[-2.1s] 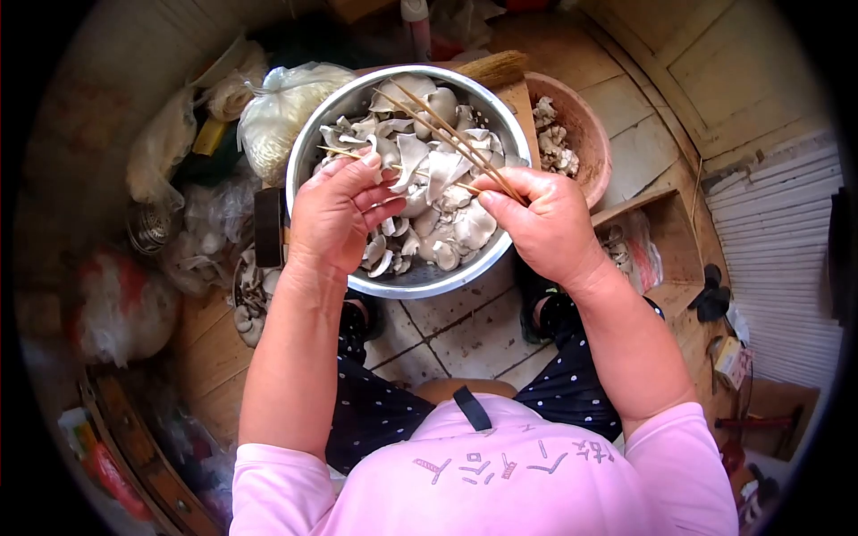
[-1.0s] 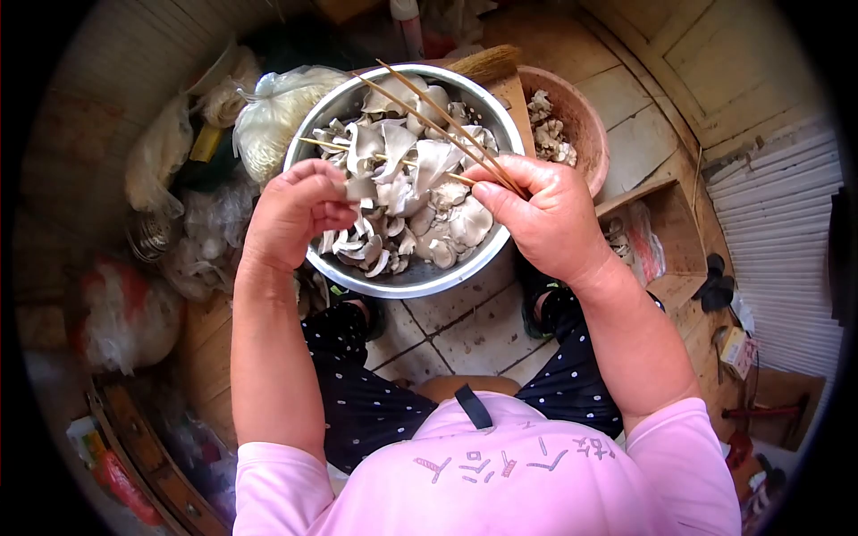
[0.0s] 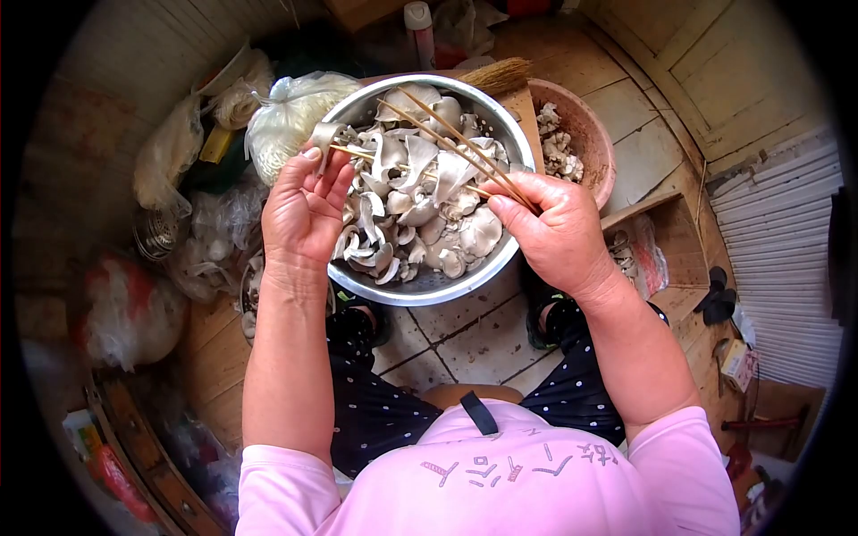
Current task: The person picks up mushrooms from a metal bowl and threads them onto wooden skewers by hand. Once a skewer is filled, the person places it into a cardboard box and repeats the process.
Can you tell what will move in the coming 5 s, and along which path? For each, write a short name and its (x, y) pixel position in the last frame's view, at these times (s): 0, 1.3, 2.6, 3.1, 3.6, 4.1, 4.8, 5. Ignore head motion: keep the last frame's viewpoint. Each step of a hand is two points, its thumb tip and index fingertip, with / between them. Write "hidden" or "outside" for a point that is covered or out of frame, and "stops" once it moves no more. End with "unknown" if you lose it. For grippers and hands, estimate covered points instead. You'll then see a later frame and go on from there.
wooden skewer: (408, 170) (418, 154) (410, 170) (411, 171) (413, 175) (410, 161) (399, 171) (401, 172)
wooden skewer: (453, 149) (463, 132) (451, 153) (451, 155) (449, 158) (457, 144) (446, 162) (445, 161)
wooden skewer: (466, 143) (477, 127) (465, 151) (463, 153) (461, 155) (470, 141) (461, 163) (460, 163)
curled oyster mushroom piece: (323, 139) (366, 141) (363, 157) (365, 157) (370, 165) (371, 148) hidden hidden
pale oyster mushroom piece: hidden hidden (329, 142) (339, 143) (351, 167) (352, 144) hidden hidden
left hand: (313, 153)/(317, 150) (373, 208)/(380, 190) (314, 146)/(310, 143) (323, 147)/(316, 143) (343, 156)/(332, 150) (353, 150)/(361, 148) (417, 165)/(425, 169) (415, 163)/(423, 169)

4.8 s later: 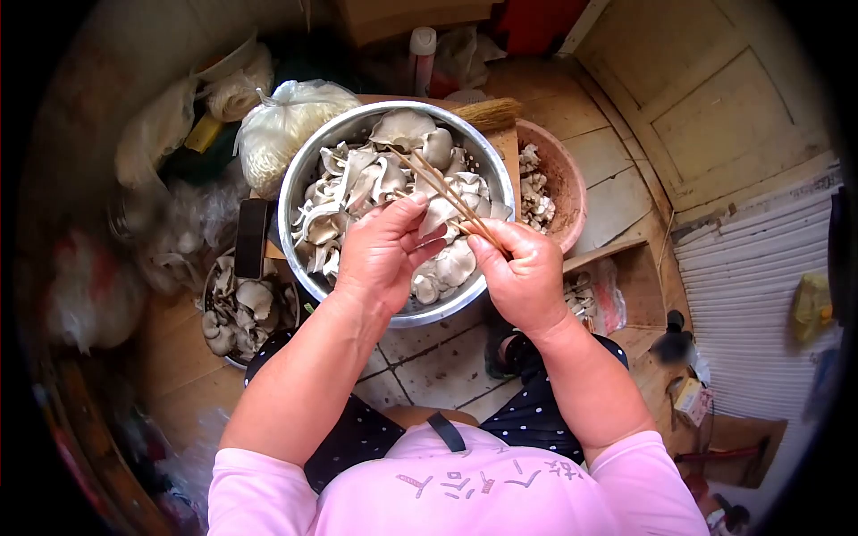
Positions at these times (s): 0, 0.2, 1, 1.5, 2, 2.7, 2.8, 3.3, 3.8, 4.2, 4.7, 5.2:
wooden skewer: (399, 198) (401, 199) (401, 196) (414, 195) (432, 180) (464, 203) (464, 204) (463, 204) (481, 210) (486, 214) hidden hidden
wooden skewer: (445, 197) (444, 195) (441, 192) (450, 184) (480, 185) (509, 186) (509, 189) (501, 196) (514, 188) (466, 202) (460, 203) (448, 197)
wooden skewer: (459, 200) (457, 199) (457, 200) (460, 185) (487, 186) (513, 188) (513, 189) (505, 194) (519, 189) (473, 203) (472, 191) (461, 189)
gray oyster mushroom piece: hidden hidden hidden hidden (450, 168) (470, 195) (472, 196) (474, 200) (481, 201) hidden hidden hidden
curled oyster mushroom piece: hidden hidden hidden (398, 177) (397, 165) (437, 188) (440, 190) (440, 190) (444, 189) hidden hidden hidden
pale oyster mushroom piece: hidden hidden hidden (378, 177) (378, 150) (420, 188) (422, 191) (423, 191) hidden hidden hidden hidden
pale oyster mushroom strip: hidden hidden hidden hidden hidden hidden hidden hidden hidden hidden (403, 201) (398, 181)
left hand: (416, 195)/(421, 200) (415, 193)/(420, 199) (388, 181)/(395, 183) (370, 170)/(381, 170) (365, 166)/(380, 173) (354, 163)/(359, 158) (358, 163)/(364, 159) (406, 213)/(411, 192) (410, 206)/(417, 195) (402, 210)/(403, 188) (400, 186)/(402, 179) (399, 188)/(390, 182)
right hand: (478, 243)/(471, 227) (476, 238)/(470, 222) (476, 238)/(472, 222) (485, 236)/(478, 221) (501, 222)/(495, 209) (524, 231)/(519, 224) (525, 235)/(519, 228) (522, 236)/(518, 231) (543, 226)/(538, 223) (502, 237)/(505, 239) (504, 233)/(503, 239) (499, 235)/(493, 233)

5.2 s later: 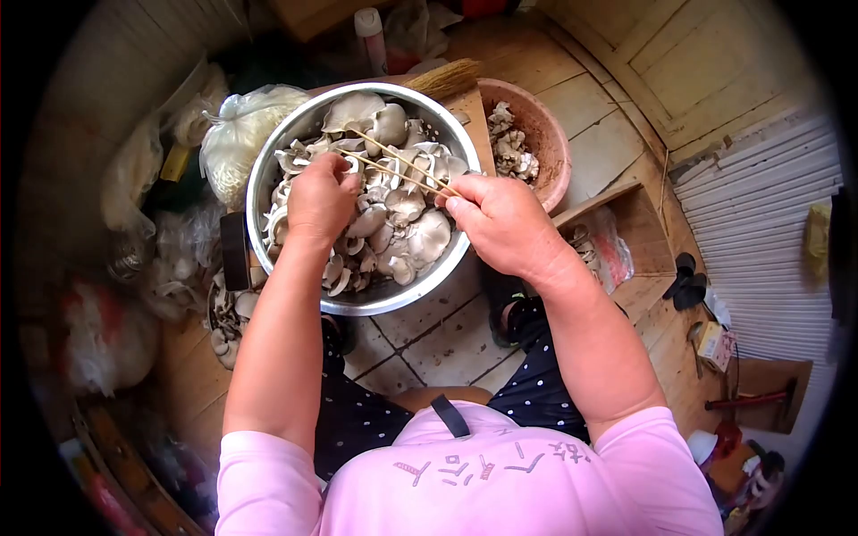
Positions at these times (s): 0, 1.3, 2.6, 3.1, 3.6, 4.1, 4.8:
wooden skewer: (391, 173) (388, 174) (364, 149) (363, 161) (338, 168) stops
wooden skewer: (404, 161) (396, 163) (411, 116) (404, 125) (398, 140) (409, 143) (397, 162)
pale oyster mushroom strip: (350, 166) (330, 145) (412, 167) (412, 181) (399, 186) (404, 190) (404, 191)
gray oyster mushroom cap: hidden hidden hidden hidden (275, 163) (268, 135) (332, 156)
left hand: (352, 173)/(343, 169) (329, 161)/(321, 147) (367, 204)/(348, 204) (334, 187)/(325, 188) (271, 161)/(268, 153) (253, 158)/(246, 153) (318, 169)/(304, 164)
right hand: (453, 201)/(450, 201) (451, 201)/(446, 201) (440, 183)/(429, 174) (447, 191)/(432, 184) (439, 199)/(422, 189) (445, 201)/(427, 191) (438, 205)/(425, 192)

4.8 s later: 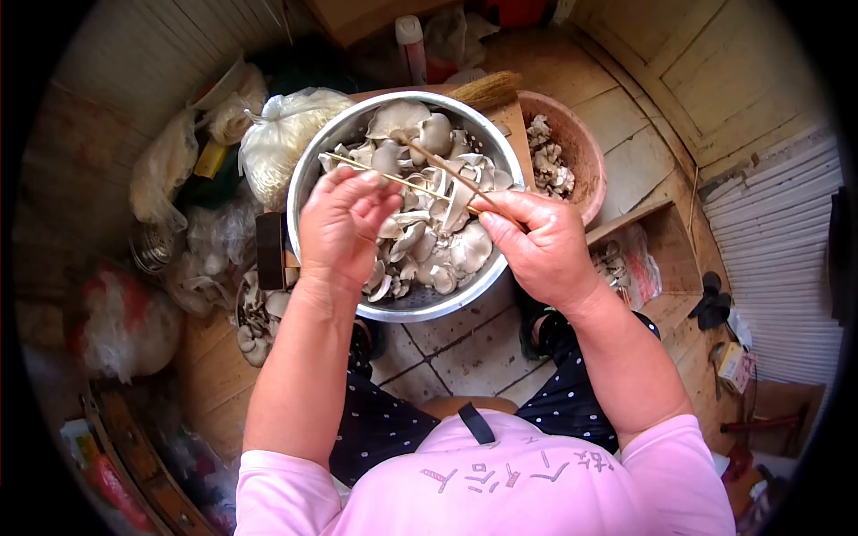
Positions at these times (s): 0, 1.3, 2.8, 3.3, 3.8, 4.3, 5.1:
wooden skewer: (399, 181) (431, 166) (406, 176) (409, 183) (422, 160) (417, 166) (409, 175)
wooden skewer: (453, 174) (467, 151) (458, 169) (446, 189) (452, 174) (458, 159) (457, 163)
pale oyster mushroom strip: (459, 204) (476, 192) (465, 198) (459, 205) (474, 186) (466, 190) (465, 197)
gray oyster mushroom cap: (385, 163) (451, 174) (437, 187) (434, 190) (448, 172) (442, 177) (439, 185)
long gray oyster mushroom piece: hidden (420, 201) (321, 145) (376, 176) (423, 164) (416, 168) (414, 177)
small oyster mushroom piece: hidden hidden hidden hidden hidden (391, 246) (332, 146)
left hand: (371, 176)/(355, 170) (415, 209)/(407, 198) (307, 152)/(316, 148) (368, 172)/(371, 167) (349, 165)/(356, 160) (387, 241)/(384, 226) (319, 153)/(316, 138)
right hand: (491, 219)/(479, 205) (505, 206)/(496, 192) (495, 216)/(489, 200) (491, 222)/(483, 207) (504, 207)/(495, 191) (496, 208)/(489, 194) (496, 212)/(487, 198)

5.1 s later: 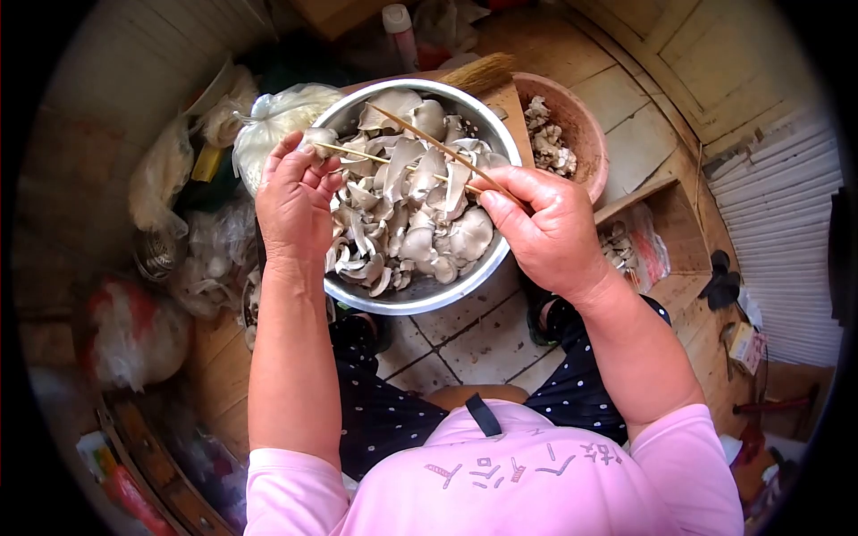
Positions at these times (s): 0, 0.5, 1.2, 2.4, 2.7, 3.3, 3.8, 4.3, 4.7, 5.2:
wooden skewer: (395, 165) (392, 167) (390, 168) (409, 164) (414, 160) (400, 169) (407, 174) (410, 168) (452, 143) (466, 167)
wooden skewer: (445, 149) (449, 150) (434, 147) (443, 144) (444, 136) (447, 147) (441, 161) (448, 156) (476, 153) (501, 150)
pale oyster mushroom strip: (456, 184) (455, 187) (450, 186) (459, 185) (462, 181) (456, 188) (458, 191) (461, 184) (495, 163) (511, 179)
gray oyster mushroom cap: (428, 173) (425, 175) (421, 174) (428, 172) (433, 169) (425, 176) (431, 181) (434, 175) (474, 151) (492, 170)
long gray oyster mushroom piece: (401, 166) (398, 167) (396, 168) (403, 165) (406, 162) (400, 171) (405, 175) (409, 168) (450, 143) (474, 163)
small oyster mushroom piece: (319, 141) (315, 139) (373, 158) (378, 160) (381, 156) (375, 163) (381, 168) (386, 161) (429, 136) (455, 161)
thin oyster mushroom strip: hidden hidden hidden hidden hidden (318, 152) (343, 160) (361, 155) (407, 135) (434, 162)
left hand: (305, 149)/(302, 134) (296, 149)/(297, 137) (355, 159)/(362, 150) (360, 202)/(358, 195) (364, 165)/(363, 161) (303, 142)/(318, 139) (341, 145)/(349, 149) (349, 141)/(360, 146) (337, 139)/(350, 147) (350, 147)/(352, 146)
right hand: (489, 197)/(479, 183) (489, 202)/(481, 189) (484, 200)/(475, 186) (492, 192)/(483, 181) (497, 192)/(487, 180) (492, 201)/(485, 187) (491, 205)/(482, 190) (494, 196)/(486, 187) (525, 168)/(512, 160) (533, 188)/(526, 184)

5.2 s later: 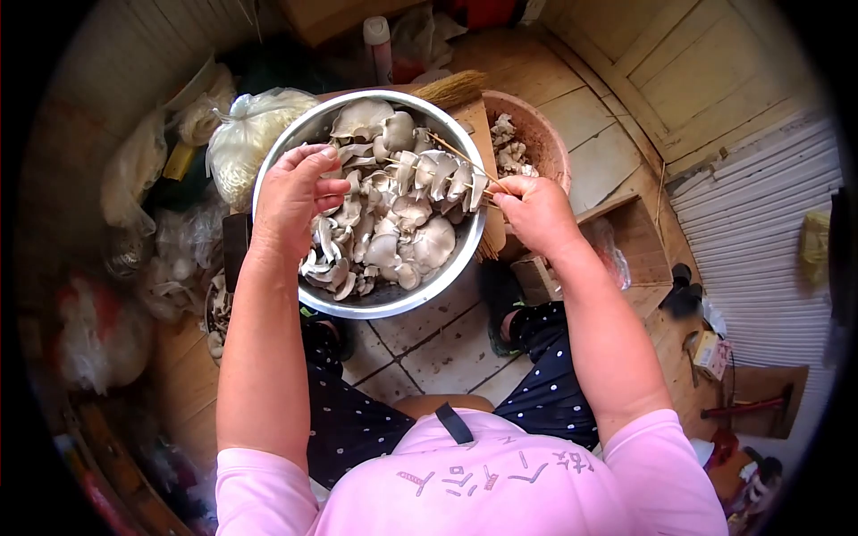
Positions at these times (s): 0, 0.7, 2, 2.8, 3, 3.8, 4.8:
wooden skewer: (468, 161) (468, 160) (378, 197) (393, 199) (385, 198) (372, 165) (366, 182)
narrow gray oyster mushroom piece: hidden (291, 167) (324, 173) (344, 171) (380, 184) (409, 175) (404, 184)
left hand: (327, 149)/(328, 149) (286, 164)/(285, 162) (307, 163)/(313, 150) (336, 173)/(330, 161) (370, 182)/(364, 175) (337, 164)/(337, 159) (319, 219)/(314, 224)
right hand: (497, 198)/(491, 194) (497, 195)/(492, 193) (437, 218)/(433, 210) (441, 218)/(432, 211) (435, 216)/(427, 209) (441, 200)/(434, 191) (438, 210)/(432, 203)

